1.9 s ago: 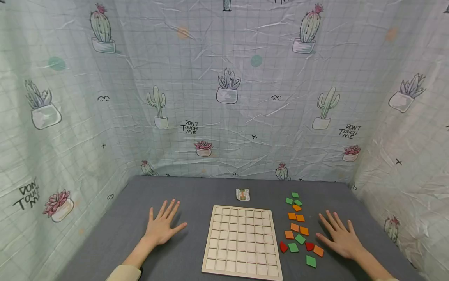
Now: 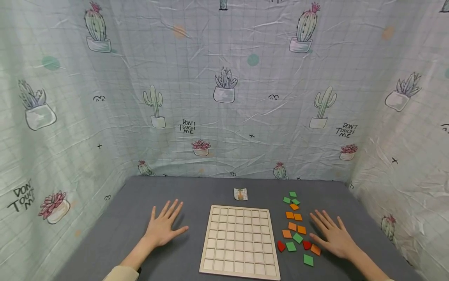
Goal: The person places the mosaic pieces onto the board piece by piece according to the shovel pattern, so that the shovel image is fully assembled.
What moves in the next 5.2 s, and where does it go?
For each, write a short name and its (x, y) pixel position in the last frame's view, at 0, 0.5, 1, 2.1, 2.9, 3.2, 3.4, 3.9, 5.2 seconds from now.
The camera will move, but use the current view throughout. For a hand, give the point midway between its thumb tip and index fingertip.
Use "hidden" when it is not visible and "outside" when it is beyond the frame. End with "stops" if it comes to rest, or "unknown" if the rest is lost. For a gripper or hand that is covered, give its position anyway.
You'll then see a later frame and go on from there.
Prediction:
right hand: (309, 225) (304, 225) (298, 223) (291, 210) (294, 198) stops

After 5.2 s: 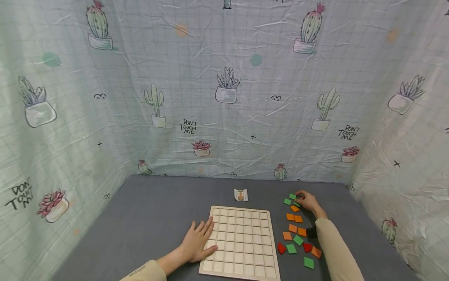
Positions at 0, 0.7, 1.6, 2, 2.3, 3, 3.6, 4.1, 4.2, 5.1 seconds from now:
green square mosaic tile: (293, 197) (293, 196) (294, 194) (291, 196) (288, 199) (272, 208) (258, 213) (250, 216) (248, 216) (238, 214)
right hand: (295, 199) (296, 198) (296, 197) (292, 199) (289, 202) (274, 211) (259, 216) (251, 218) (249, 218) (238, 215)

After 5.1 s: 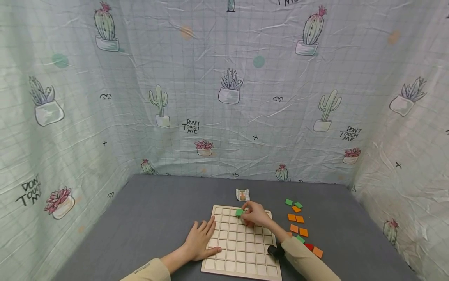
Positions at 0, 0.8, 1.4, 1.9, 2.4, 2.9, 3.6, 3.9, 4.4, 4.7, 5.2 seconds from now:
right hand: (240, 214) (235, 212) (234, 212) (234, 211) (233, 212) (233, 212) (243, 211) (249, 211) (264, 209) (275, 207) (291, 204)

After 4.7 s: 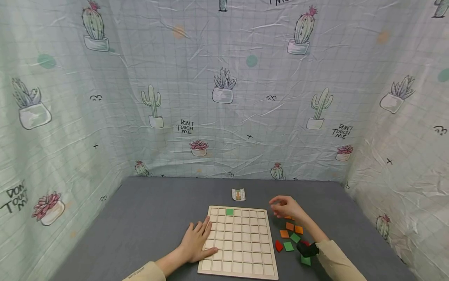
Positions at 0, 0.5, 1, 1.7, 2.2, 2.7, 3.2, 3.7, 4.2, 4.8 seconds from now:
right hand: (270, 206) (286, 203) (295, 201) (296, 200) (296, 202) stops

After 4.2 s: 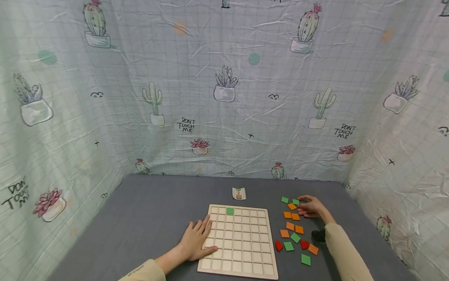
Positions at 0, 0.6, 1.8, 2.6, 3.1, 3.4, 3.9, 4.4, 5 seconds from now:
green square mosaic tile: (296, 202) (296, 202) (296, 202) (292, 206) (285, 209) (278, 211) (268, 209) (258, 210) (248, 208)
right hand: (298, 203) (297, 203) (297, 204) (294, 208) (287, 211) (280, 213) (269, 211) (259, 212) (249, 210)

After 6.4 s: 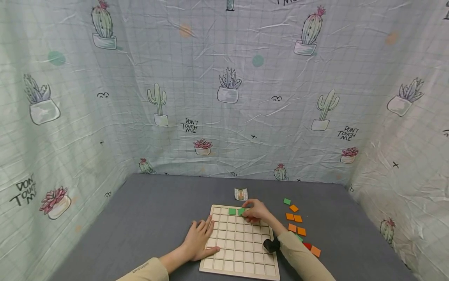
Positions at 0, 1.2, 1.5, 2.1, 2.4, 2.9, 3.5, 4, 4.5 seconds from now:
right hand: (241, 213) (240, 213) (240, 212) (248, 207) (256, 206) (270, 205) (285, 205) (292, 203) (293, 200)

